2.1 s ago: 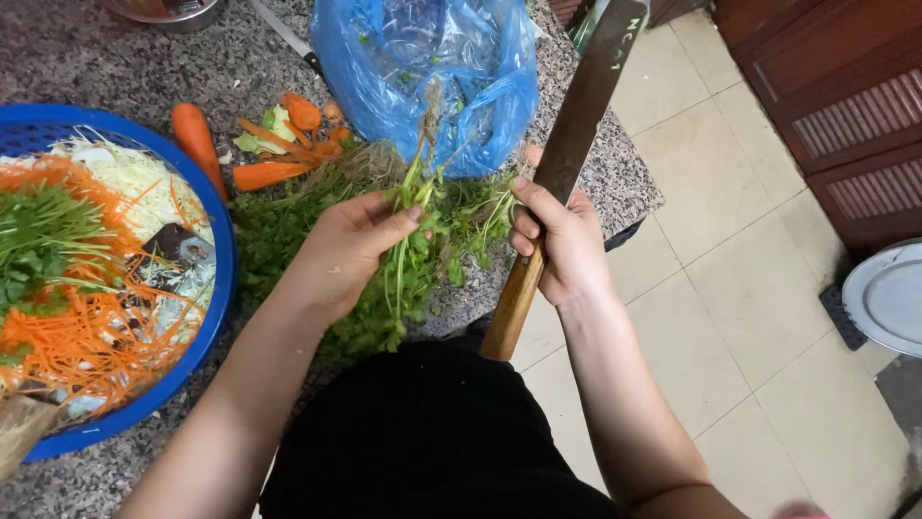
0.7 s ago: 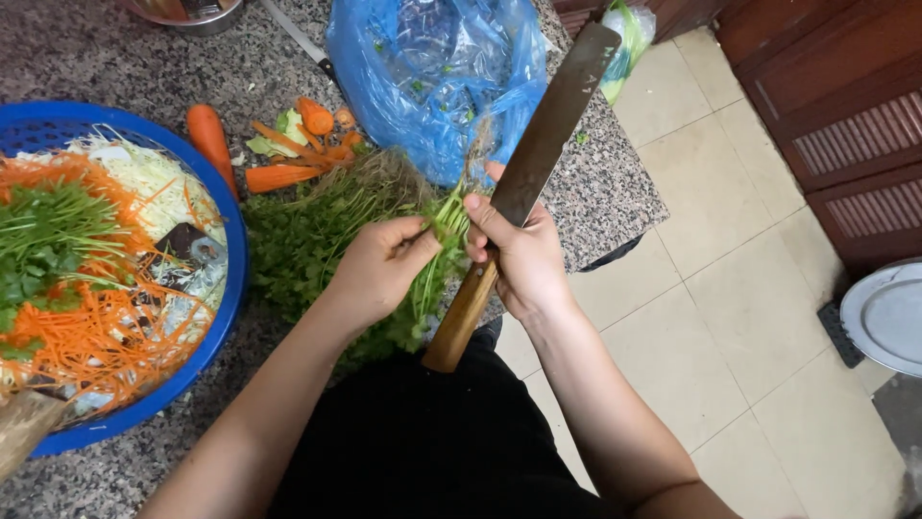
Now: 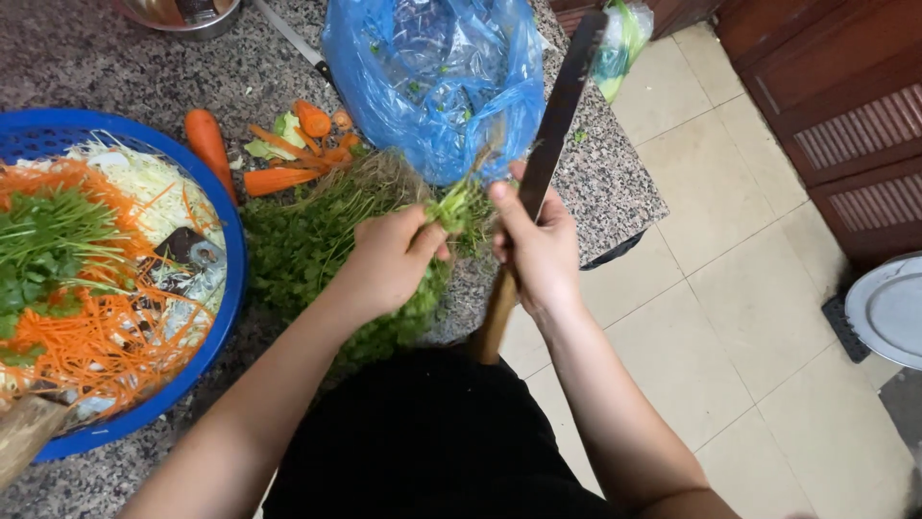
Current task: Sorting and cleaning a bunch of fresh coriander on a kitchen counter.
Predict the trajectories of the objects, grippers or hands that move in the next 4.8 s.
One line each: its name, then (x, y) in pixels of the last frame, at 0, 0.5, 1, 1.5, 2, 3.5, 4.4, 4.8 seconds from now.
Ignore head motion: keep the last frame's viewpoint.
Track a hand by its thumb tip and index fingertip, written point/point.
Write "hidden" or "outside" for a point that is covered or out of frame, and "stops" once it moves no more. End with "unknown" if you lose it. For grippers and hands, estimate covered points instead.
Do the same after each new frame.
large knife with wooden handle: (536, 185) (503, 224) (502, 225) (502, 232) (512, 237) (558, 211) (544, 219) (531, 208)
small bunch of coriander: (428, 248) (426, 246) (427, 257) (431, 256) (436, 254) (430, 258) (278, 279) outside
left hand: (439, 229)/(433, 240) (454, 206)/(468, 217) (458, 219)/(475, 237) (459, 220)/(457, 213) (472, 224)/(474, 210) (480, 246)/(454, 239) (295, 250)/(325, 222) outside
right hand: (500, 189)/(507, 172) (526, 219)/(494, 254) (525, 208)/(487, 240) (520, 221)/(495, 243) (527, 223)/(505, 231) (536, 226)/(536, 207) (522, 227)/(522, 193) (503, 216)/(508, 180)

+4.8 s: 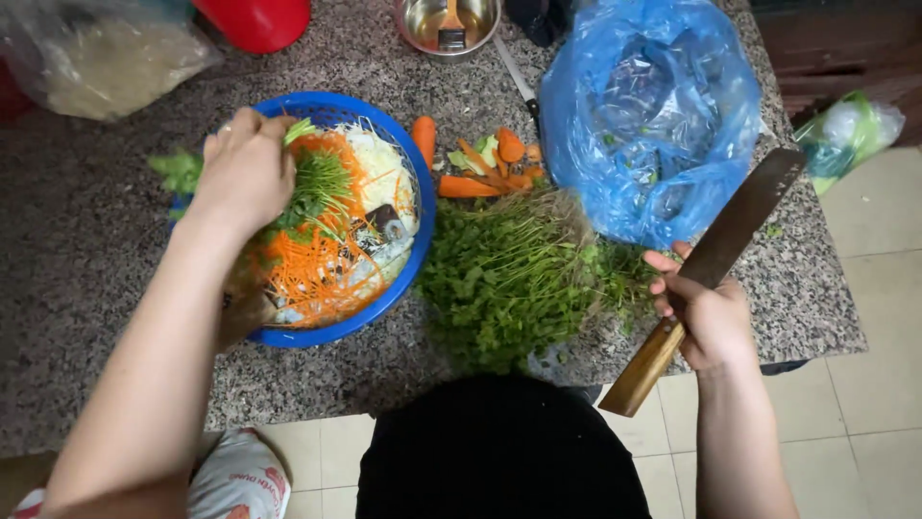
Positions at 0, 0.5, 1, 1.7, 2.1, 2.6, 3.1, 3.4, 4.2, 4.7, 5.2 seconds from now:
large knife with wooden handle: (700, 278) (693, 281) (682, 283) (691, 287) (697, 296) (688, 294) (675, 293) stops
small bunch of coriander: (230, 159) (247, 172) (281, 182) hidden hidden hidden hidden hidden hidden hidden hidden
left hand: (288, 154)/(288, 121) (300, 235)/(288, 137) (286, 209)/(299, 157) (506, 242)/(511, 234) (554, 282)/(510, 254) (520, 264)/(513, 248) (541, 255)/(520, 244) (530, 265)/(517, 249) (516, 268)/(517, 255) (558, 295)/(544, 234) (538, 290)/(531, 277)
right hand: (667, 278)/(680, 244) (661, 281)/(667, 249) (653, 282)/(661, 249) (661, 287)/(667, 251) (668, 293)/(674, 259) (661, 292)/(665, 261) (650, 291)/(651, 263) stops

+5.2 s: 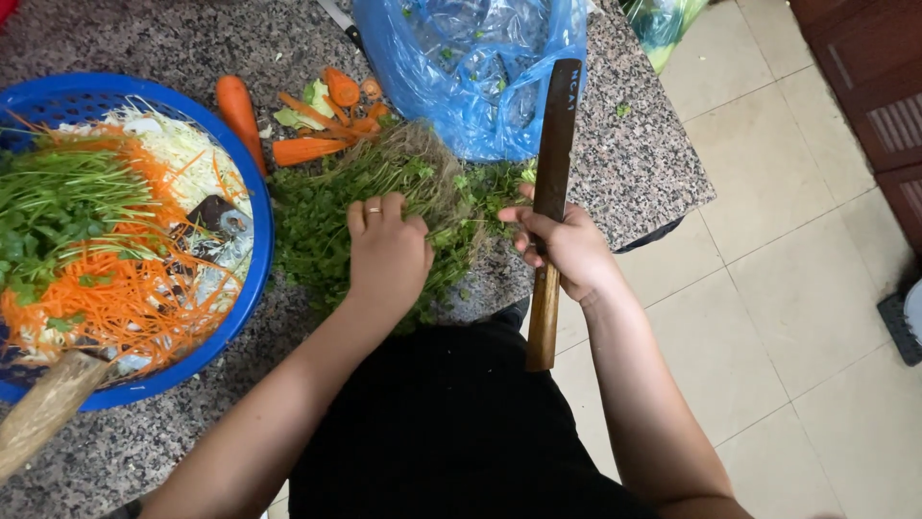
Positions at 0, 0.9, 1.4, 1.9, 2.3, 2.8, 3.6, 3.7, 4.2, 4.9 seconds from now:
large knife with wooden handle: (550, 212) (539, 180) (553, 189) (540, 208) (557, 206) (554, 219) (561, 224) (566, 219) (583, 203) (572, 198)
small bunch of coriander: hidden (439, 256) (442, 237) (462, 239) (473, 230) (478, 234) (458, 243) (457, 243) (459, 245) (82, 217)
left hand: (423, 244)/(413, 233) (453, 242)/(453, 251) (464, 214)/(451, 220) (499, 192)/(502, 182) (518, 186)/(517, 177) (522, 202)/(514, 209) (502, 199)/(505, 209) (499, 199)/(503, 203) (496, 202)/(504, 201) (147, 157)/(160, 147)
right hand: (526, 216)/(521, 188) (492, 198)/(501, 159) (563, 174)/(524, 172) (554, 207)/(527, 185) (571, 198)/(548, 177) (570, 200)/(552, 212) (582, 193)/(546, 207) (589, 192)/(543, 198) (556, 200)/(567, 172) (540, 196)/(544, 167)

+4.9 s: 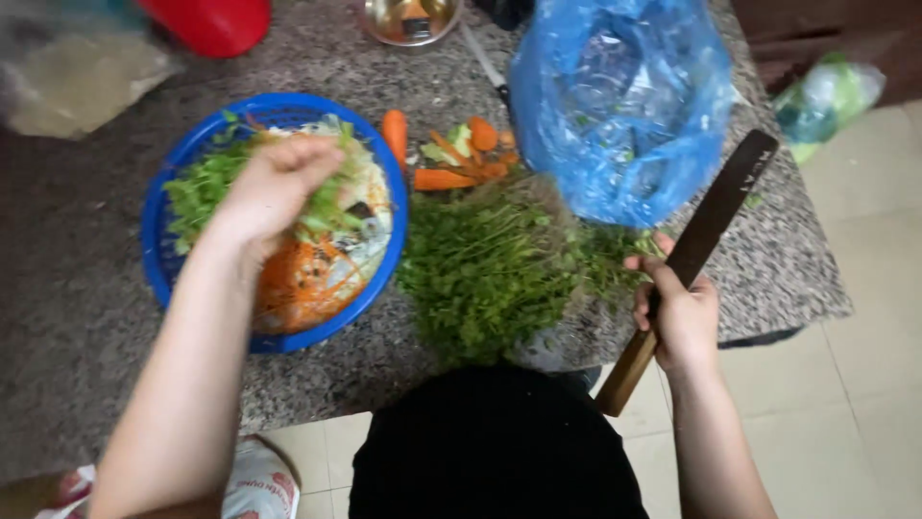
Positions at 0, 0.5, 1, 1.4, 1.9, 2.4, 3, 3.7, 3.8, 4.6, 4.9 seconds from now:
large knife with wooden handle: (684, 268) (679, 262) (680, 258) (675, 269) (659, 266) (663, 270) (660, 270) (628, 270) (615, 272) (610, 250) (614, 250)
small bunch of coriander: (281, 195) (257, 178) hidden hidden hidden hidden hidden hidden hidden hidden hidden
small bunch of coriander: hidden hidden hidden hidden hidden hidden hidden (486, 247) (488, 247) (511, 275) (514, 276)
left hand: (337, 160)/(346, 154) (290, 188)/(292, 162) (443, 204)/(449, 198) (537, 265)/(523, 255) (514, 267)/(500, 259) (500, 242)/(493, 241) (510, 262)/(493, 250) (498, 234)/(503, 246) (502, 234)/(505, 248) (525, 258)/(529, 249) (534, 253)/(536, 246)
right hand: (651, 260)/(660, 234) (648, 254)/(652, 231) (649, 251)/(651, 226) (647, 260)/(647, 238) (632, 260)/(634, 237) (635, 263)/(638, 241) (632, 265)/(637, 240) (607, 267)/(607, 245) (610, 262)/(586, 267) (639, 241)/(597, 288) (652, 235)/(585, 231)

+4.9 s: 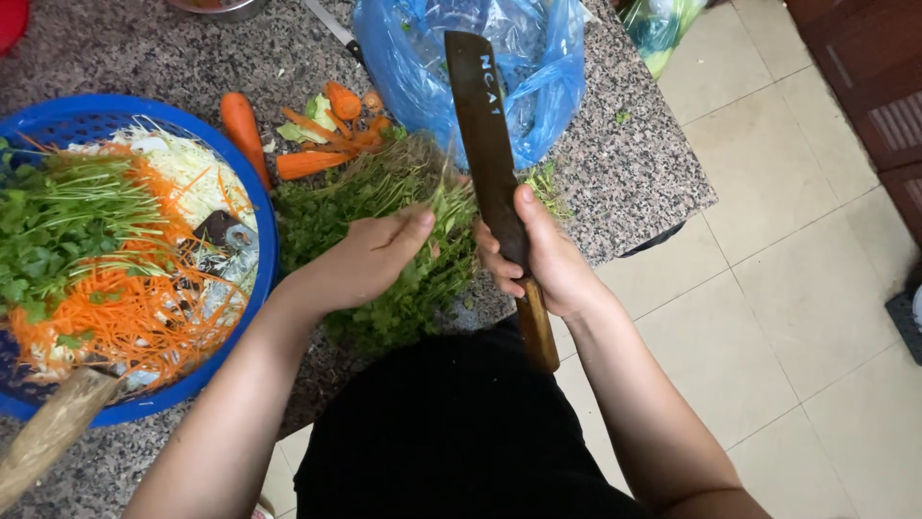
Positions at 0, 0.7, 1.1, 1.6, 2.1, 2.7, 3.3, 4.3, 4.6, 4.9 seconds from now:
large knife with wooden handle: (500, 203) (495, 199) (477, 220) (449, 241) (461, 238) (459, 230) (441, 250) (507, 236) (524, 241) (535, 243)
small bunch of coriander: (412, 252) (420, 247) (395, 235) (388, 236) (391, 236) (403, 240) (399, 244) (446, 250) (457, 249) (469, 248)
left hand: (425, 224)/(429, 214) (449, 218)/(457, 239) (396, 169)/(423, 173) (375, 169)/(411, 166) (371, 169)/(392, 158) (388, 188)/(411, 182) (398, 198)/(430, 199) (479, 235)/(473, 214) (476, 216)/(485, 194) (496, 211)/(499, 196)
right hand: (531, 181)/(470, 189) (519, 185)/(490, 229) (499, 216)/(468, 236) (463, 233)/(435, 217) (487, 216)/(449, 249) (468, 237)/(446, 199) (442, 271)/(432, 222) (509, 239)/(511, 202) (526, 233)/(523, 202) (542, 225)/(536, 201)

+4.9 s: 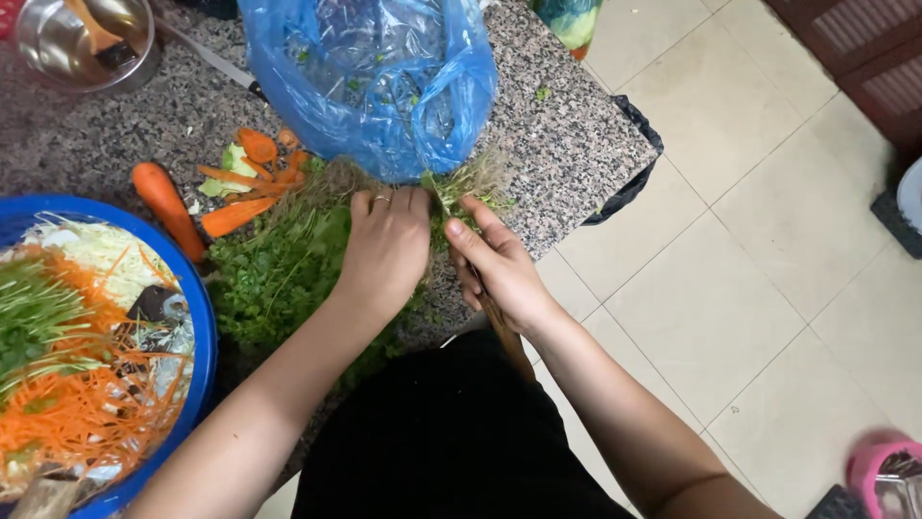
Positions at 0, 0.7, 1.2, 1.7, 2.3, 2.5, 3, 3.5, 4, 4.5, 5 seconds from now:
large knife with wooden handle: (461, 242) (474, 235) (494, 213) (476, 205) (505, 194) (537, 163) (532, 168) (533, 170) (523, 178) (511, 184) (487, 174)
small bunch of coriander: (401, 262) (405, 264) (386, 270) (389, 281) (398, 271) (393, 266) (394, 272) (392, 269) (370, 271) (100, 319) outside
left hand: (418, 219)/(418, 204) (444, 230)/(444, 220) (424, 227)/(413, 171) (436, 239)/(408, 165) (443, 252)/(427, 259) (440, 236)/(437, 243) (434, 226)/(443, 231) (430, 229)/(439, 231) (403, 237)/(419, 233) (132, 293)/(155, 258) (49, 330)/outside
right hand: (457, 225)/(456, 199) (468, 201)/(465, 201) (459, 210)/(464, 181) (433, 218)/(439, 183) (462, 194)/(470, 163) (522, 157)/(511, 137) (515, 156)/(505, 142) (513, 160)/(502, 145) (501, 173)/(495, 155) (487, 180)/(475, 160) (458, 176)/(449, 153)

